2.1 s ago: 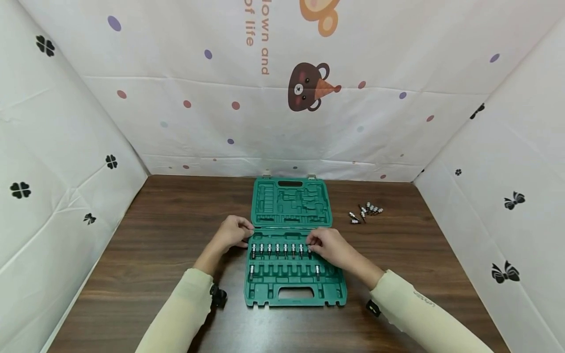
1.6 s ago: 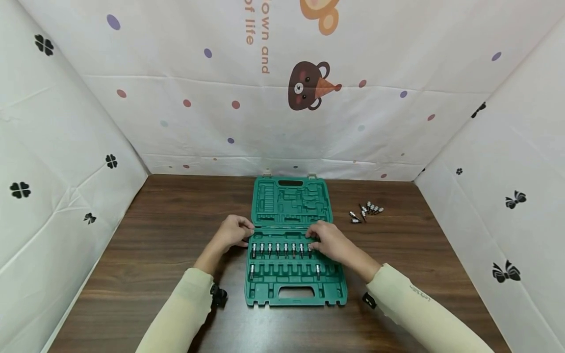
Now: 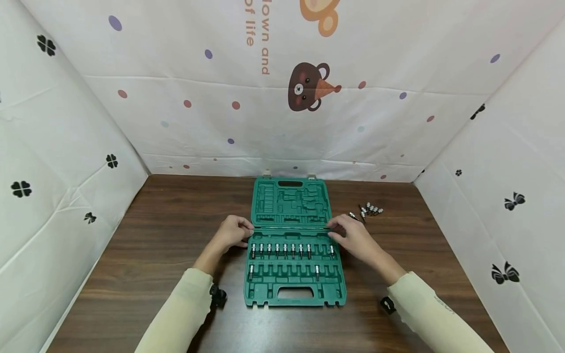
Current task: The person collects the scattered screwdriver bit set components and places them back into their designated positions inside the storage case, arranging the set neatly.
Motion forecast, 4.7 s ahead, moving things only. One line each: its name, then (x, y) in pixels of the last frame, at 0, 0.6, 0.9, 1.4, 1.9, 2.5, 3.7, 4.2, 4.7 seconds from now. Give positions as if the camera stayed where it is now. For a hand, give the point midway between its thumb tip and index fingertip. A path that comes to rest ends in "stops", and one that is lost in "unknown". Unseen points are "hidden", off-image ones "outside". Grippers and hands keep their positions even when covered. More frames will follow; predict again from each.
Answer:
silver socket with dark bit: (355, 222) (355, 222) (355, 222) (355, 222) (355, 224) (354, 224) (338, 231) (328, 238) (320, 243)
right hand: (330, 233) (353, 225) (357, 225) (357, 225) (356, 226) (356, 226) (339, 233) (329, 240) (323, 247)

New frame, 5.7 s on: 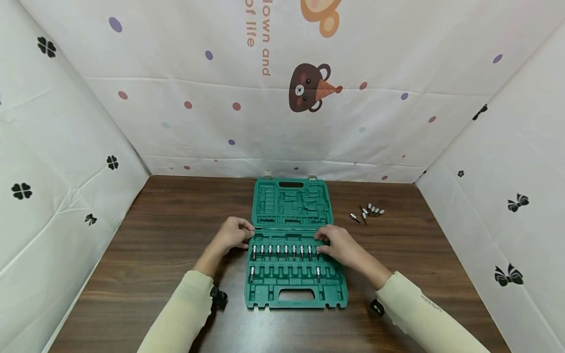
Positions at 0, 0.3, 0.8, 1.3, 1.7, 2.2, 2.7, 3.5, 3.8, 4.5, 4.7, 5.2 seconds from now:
right hand: (317, 247) (317, 247) (317, 247) (318, 245) (327, 238) (348, 220) (352, 218) (356, 218) (357, 219) (357, 219) (357, 220) (352, 226)

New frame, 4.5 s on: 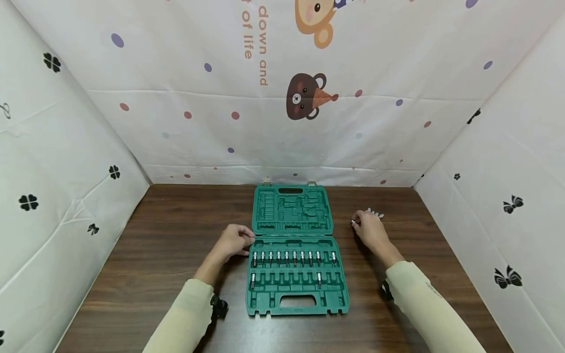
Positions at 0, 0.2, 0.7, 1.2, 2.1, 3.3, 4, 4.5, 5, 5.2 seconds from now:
silver socket with dark bit: (354, 223) (354, 223) (349, 228) (342, 235) (331, 248) (326, 257) stops
right hand: (356, 223) (357, 224) (351, 230) (344, 234) (333, 251) (327, 253) stops

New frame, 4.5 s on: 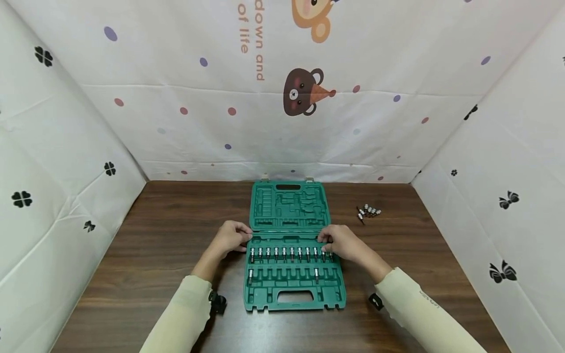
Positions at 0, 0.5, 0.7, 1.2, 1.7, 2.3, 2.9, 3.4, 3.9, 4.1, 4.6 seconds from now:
silver socket with dark bit: (360, 218) (360, 218) (360, 218) (360, 218) (360, 218) (360, 218) (360, 217) (360, 218) (360, 219) (356, 221) (344, 223)
right hand: (322, 249) (322, 249) (322, 249) (333, 234) (354, 219) (362, 217) (362, 218) (363, 218) (362, 218) (358, 218) (346, 220)

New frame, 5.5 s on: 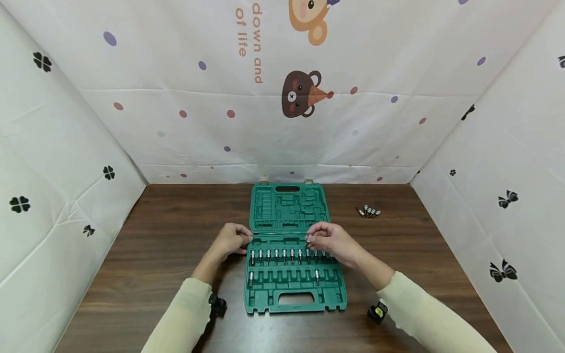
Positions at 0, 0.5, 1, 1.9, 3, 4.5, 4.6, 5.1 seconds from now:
silver socket with dark bit: (309, 240) (290, 252) (274, 261) (262, 272) (260, 277) stops
right hand: (310, 238) (291, 250) (275, 262) (262, 276) (257, 275) (258, 275) (258, 275) (264, 272)

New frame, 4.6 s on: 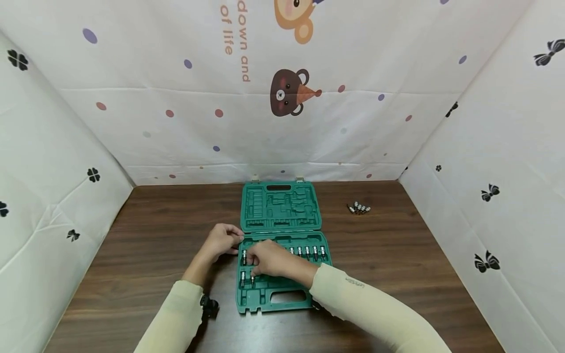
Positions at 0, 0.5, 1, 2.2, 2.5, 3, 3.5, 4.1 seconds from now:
right hand: (249, 275) (256, 272) (279, 256) (345, 211) (350, 209) stops

